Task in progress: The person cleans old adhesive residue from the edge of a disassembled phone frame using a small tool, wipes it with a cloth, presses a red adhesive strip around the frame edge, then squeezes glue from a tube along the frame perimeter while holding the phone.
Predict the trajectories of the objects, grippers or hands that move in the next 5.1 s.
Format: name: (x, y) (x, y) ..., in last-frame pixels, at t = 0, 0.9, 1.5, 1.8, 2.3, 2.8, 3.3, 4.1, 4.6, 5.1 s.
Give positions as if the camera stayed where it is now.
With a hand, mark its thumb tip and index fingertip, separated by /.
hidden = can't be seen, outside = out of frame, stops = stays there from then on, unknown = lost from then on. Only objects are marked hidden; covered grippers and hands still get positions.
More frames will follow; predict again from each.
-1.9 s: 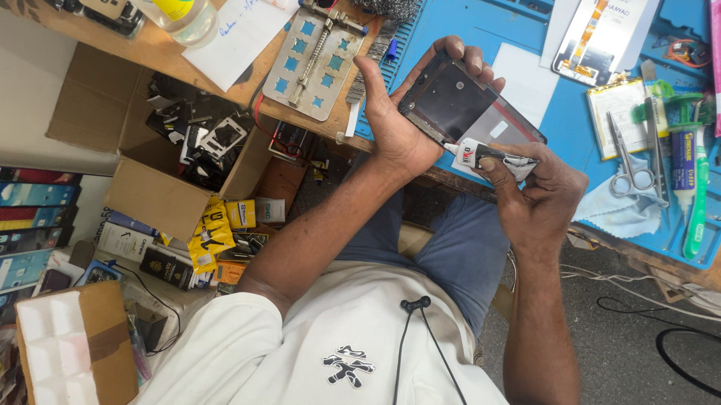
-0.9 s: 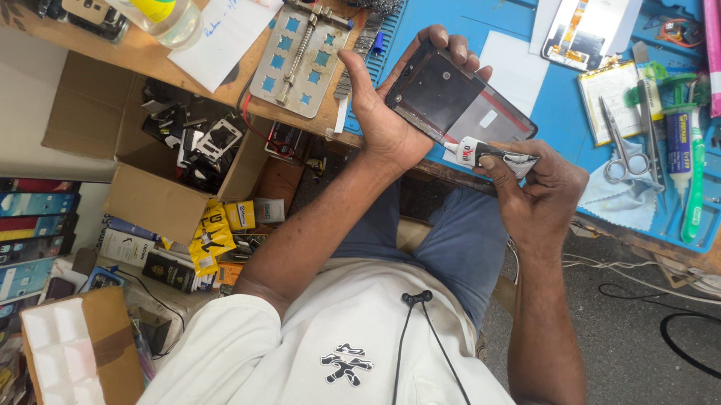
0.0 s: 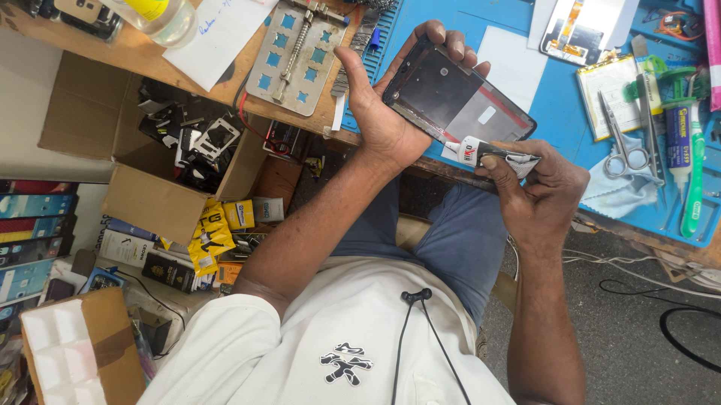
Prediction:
black phone frame: (457, 99) (450, 97) (450, 96) (450, 95) (450, 93) (451, 94) (450, 90) (454, 87) (466, 84) (484, 74)
white and black glue tube: (493, 156) (495, 163) (496, 164) (499, 164) (501, 166) (508, 169) (514, 170) (526, 174) (530, 176) (527, 158)
left hand: (328, 48)/(432, 54) (318, 49)/(421, 54) (317, 46)/(421, 51) (317, 46)/(422, 49) (315, 43)/(421, 47) (317, 42)/(422, 46) (314, 39)/(422, 41) (322, 32)/(430, 26) (370, 5)/(468, 11) outside/(510, 10)
right hand: (486, 157)/(495, 146) (487, 161)/(496, 153) (489, 163)/(497, 154) (492, 163)/(500, 155) (493, 164)/(503, 156) (500, 168)/(509, 159) (505, 170)/(515, 161) (517, 174)/(526, 164) (520, 175)/(529, 167) (546, 158)/(537, 143)

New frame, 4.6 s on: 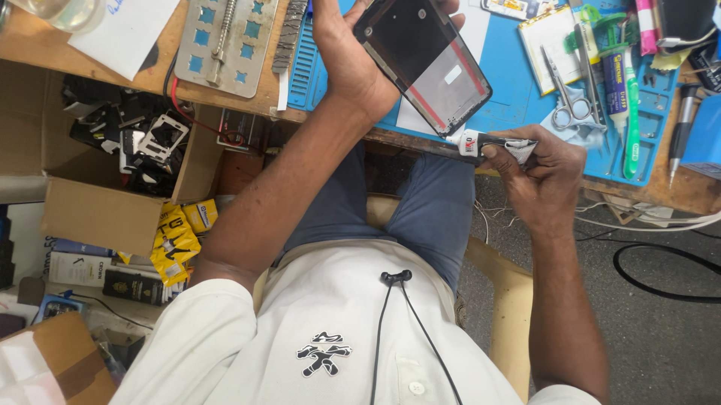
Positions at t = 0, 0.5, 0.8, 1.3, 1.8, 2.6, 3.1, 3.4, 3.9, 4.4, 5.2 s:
black phone frame: (424, 58) (442, 47) (441, 42) (450, 39) (447, 43) (450, 43) (450, 43) (452, 42) (451, 44) (434, 40) (429, 65)
white and black glue tube: (493, 146) (489, 129) (523, 131) (476, 136) (473, 138) (472, 138) (474, 141) (475, 142) (506, 138) (524, 132) outside
right hand: (484, 146)/(491, 138) (507, 127)/(497, 113) (512, 128)/(522, 117) (466, 138)/(477, 120) (462, 141)/(472, 123) (461, 140)/(471, 123) (462, 144)/(473, 127) (466, 145)/(476, 128) (496, 139)/(507, 126) (517, 133)/(529, 125) outside

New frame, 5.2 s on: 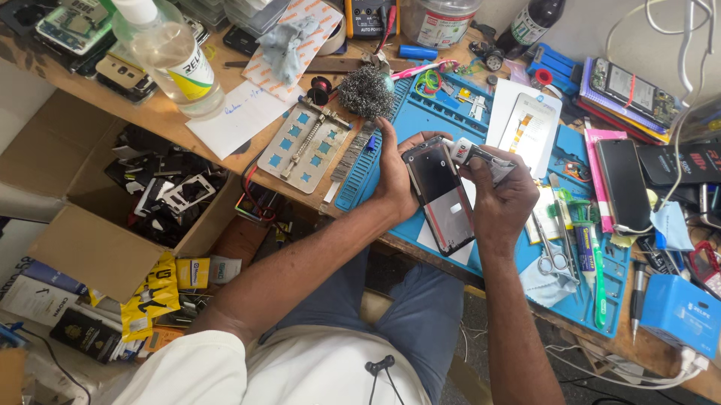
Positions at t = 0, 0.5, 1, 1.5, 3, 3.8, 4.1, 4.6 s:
left hand: (375, 118)/(445, 136) (375, 123)/(445, 141) (376, 123)/(445, 142) (376, 123)/(445, 143) (378, 122)/(445, 142) (383, 125)/(448, 143) (391, 125)/(449, 143) (399, 127)/(449, 145)

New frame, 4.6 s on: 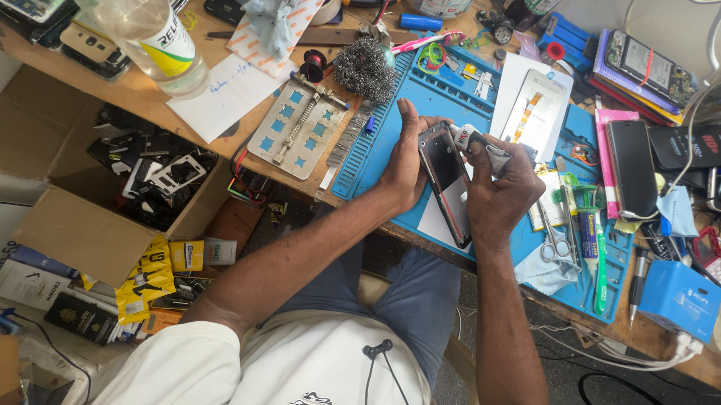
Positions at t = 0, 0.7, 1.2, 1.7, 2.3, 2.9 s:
white and black glue tube: (481, 145) (473, 154) (474, 155) (474, 158) (475, 168) (473, 178)
right hand: (473, 144)/(484, 140) (466, 152)/(479, 152) (469, 155)/(479, 159) (469, 159)/(480, 161) (469, 167)/(482, 173) (466, 175)/(481, 177)

